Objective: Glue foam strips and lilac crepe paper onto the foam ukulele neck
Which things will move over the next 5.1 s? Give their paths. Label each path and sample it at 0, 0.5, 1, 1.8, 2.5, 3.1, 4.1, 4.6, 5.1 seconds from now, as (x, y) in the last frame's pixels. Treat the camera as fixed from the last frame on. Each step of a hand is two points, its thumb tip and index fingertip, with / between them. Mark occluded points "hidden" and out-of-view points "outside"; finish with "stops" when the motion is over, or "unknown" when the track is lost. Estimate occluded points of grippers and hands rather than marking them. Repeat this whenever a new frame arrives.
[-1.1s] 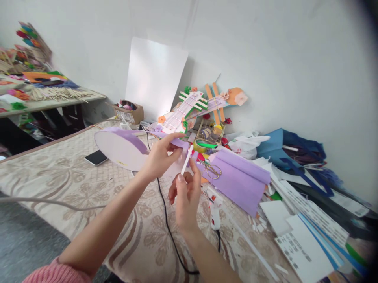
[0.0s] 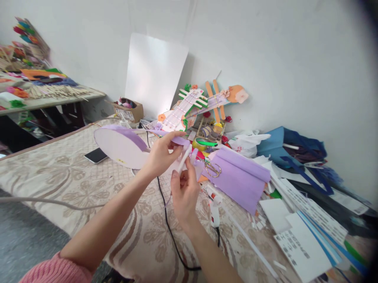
short white foam strip: (184, 160) (184, 160) (184, 160) (184, 159) (186, 157) (186, 157) (185, 152) stops
right hand: (174, 173)/(183, 158) (176, 173)/(188, 157) (174, 173)/(185, 158) (175, 173)/(184, 156) (176, 173)/(185, 155) (181, 168)/(188, 154) (179, 163)/(186, 151) stops

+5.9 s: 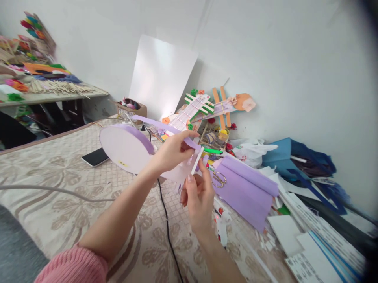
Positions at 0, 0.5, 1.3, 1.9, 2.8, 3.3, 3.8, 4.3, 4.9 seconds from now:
white and lilac foam ukulele: (138, 153) (138, 153) (135, 155) (133, 157) (133, 157) (136, 157) (137, 165) (136, 149) (166, 129)
short white foam strip: (197, 162) (197, 162) (201, 167) (198, 167) (196, 163) (254, 179) (234, 200) (237, 224) (214, 222)
left hand: (191, 152)/(199, 138) (191, 152)/(199, 138) (192, 151)/(199, 140) (192, 151)/(199, 139) (192, 151)/(198, 139) (191, 149)/(197, 135) (193, 175)/(176, 130) (186, 167)/(193, 127) (181, 186)/(210, 165)
right hand: (190, 175)/(196, 160) (189, 174)/(196, 158) (201, 173)/(203, 159) (197, 176)/(200, 161) (190, 176)/(195, 160) (255, 194)/(251, 169) (231, 219)/(232, 190) (234, 243)/(234, 211) (216, 238)/(204, 222)

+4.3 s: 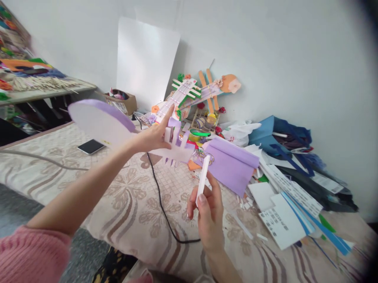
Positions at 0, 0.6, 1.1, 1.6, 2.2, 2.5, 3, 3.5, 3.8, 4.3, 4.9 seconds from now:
white and lilac foam ukulele: (121, 131) (146, 112) (156, 109) (156, 108) (152, 112) (164, 112) (178, 108) (176, 105) (175, 105) (178, 106) (183, 110)
short white foam strip: (203, 178) (189, 182) (182, 190) hidden hidden hidden hidden (179, 195) stops
left hand: (170, 145)/(172, 108) (167, 162)/(188, 141) (166, 168)/(192, 160) (165, 170)/(192, 162) (160, 152)/(144, 129) (166, 146)/(152, 125) (170, 148)/(163, 123) (167, 155)/(162, 133) (166, 154)/(160, 139) (164, 157)/(174, 154) (166, 161)/(174, 163)
right hand: (201, 192)/(205, 173) (191, 193)/(184, 185) (183, 198)/(187, 185) (167, 185)/(171, 187) (170, 189)/(171, 192) (171, 189)/(172, 191) (172, 188)/(173, 180) (168, 169)/(170, 170) (165, 176)/(168, 179) (167, 173)/(168, 175) (170, 169)/(172, 172)

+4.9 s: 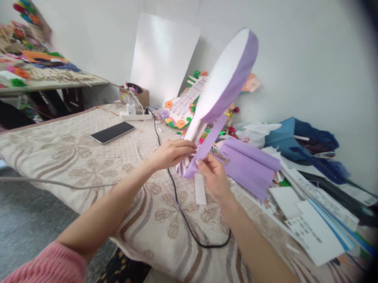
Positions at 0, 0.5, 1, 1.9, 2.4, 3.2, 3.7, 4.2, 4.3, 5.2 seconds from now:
white and lilac foam ukulele: (216, 94) (208, 94) (206, 91) (222, 95) (214, 96) (213, 97) (220, 103) (209, 108) (209, 108) (210, 102)
white hot glue gun: (230, 186) (230, 186) (230, 186) (230, 186) (230, 186) (240, 186) (231, 186) (228, 188) (230, 185) (234, 184)
left hand: (188, 152)/(197, 155) (186, 158)/(194, 156) (188, 157)/(193, 158) (194, 162)/(195, 165) (189, 164)/(192, 166) (187, 167)/(191, 168) (187, 168)/(192, 170) (184, 169)/(190, 170) stops
right hand: (195, 160)/(195, 164) (194, 169)/(193, 164) (203, 181)/(200, 177) (210, 204)/(203, 193) (229, 224)/(229, 226) (230, 191)/(231, 203) (224, 197)/(220, 199) (225, 200)/(218, 205) (225, 196)/(224, 208) (228, 192)/(223, 202)

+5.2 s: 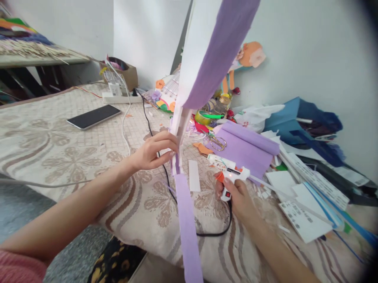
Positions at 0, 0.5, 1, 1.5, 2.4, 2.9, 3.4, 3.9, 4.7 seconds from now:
white and lilac foam ukulele: (204, 69) (205, 72) (207, 75) (205, 78) (195, 80) (191, 80) (195, 80) (197, 80) (200, 77)
white hot glue gun: (229, 171) (221, 179) (217, 175) (214, 170) (213, 158) (214, 159) (217, 169) (215, 170) (213, 171)
right hand: (222, 179)/(217, 189) (217, 191)/(214, 198) (214, 188)/(214, 196) (211, 182)/(217, 196) (208, 169)/(212, 185) (209, 171)/(213, 187) (214, 184)/(219, 198) stops

